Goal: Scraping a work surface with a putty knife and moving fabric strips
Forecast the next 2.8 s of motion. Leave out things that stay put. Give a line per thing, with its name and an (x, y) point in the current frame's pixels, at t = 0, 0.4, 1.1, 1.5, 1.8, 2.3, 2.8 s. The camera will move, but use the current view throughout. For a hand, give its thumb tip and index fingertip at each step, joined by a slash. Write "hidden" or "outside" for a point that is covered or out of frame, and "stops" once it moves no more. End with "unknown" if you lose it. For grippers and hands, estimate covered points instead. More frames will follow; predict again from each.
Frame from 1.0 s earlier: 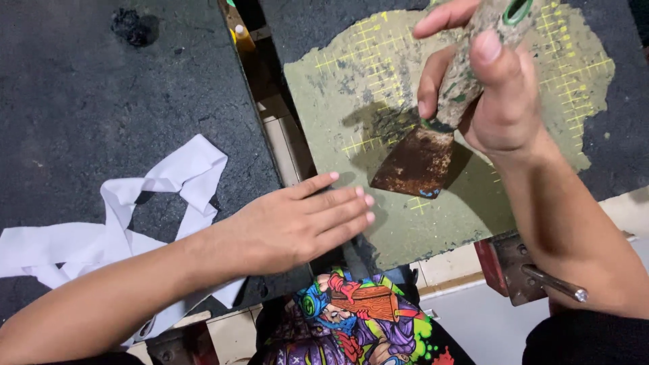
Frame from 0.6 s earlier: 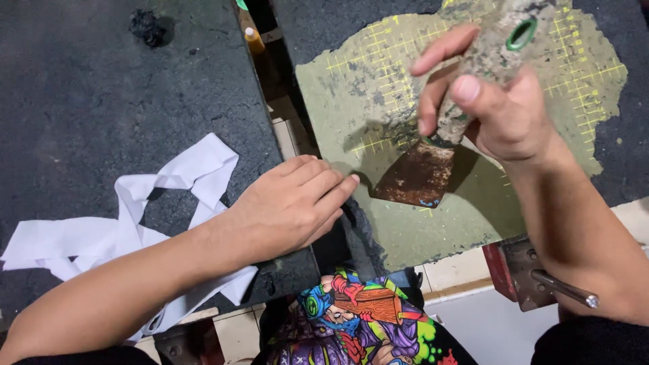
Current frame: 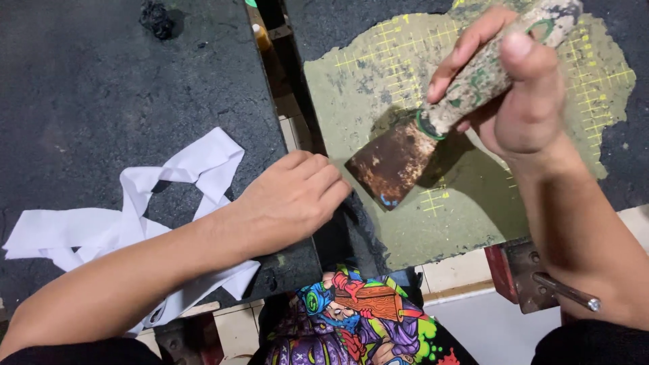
left hand: (339, 188)/(331, 195) (338, 208)/(340, 186) (337, 188)/(331, 192) (342, 191)/(333, 187) (342, 195)/(332, 188) (347, 195)/(329, 192) (338, 205)/(329, 196)
right hand: (504, 39)/(460, 55) (492, 44)/(450, 48) (490, 45)/(454, 48) (489, 43)/(456, 49) (515, 36)/(459, 37) (529, 25)/(479, 14) (464, 49)/(463, 33)

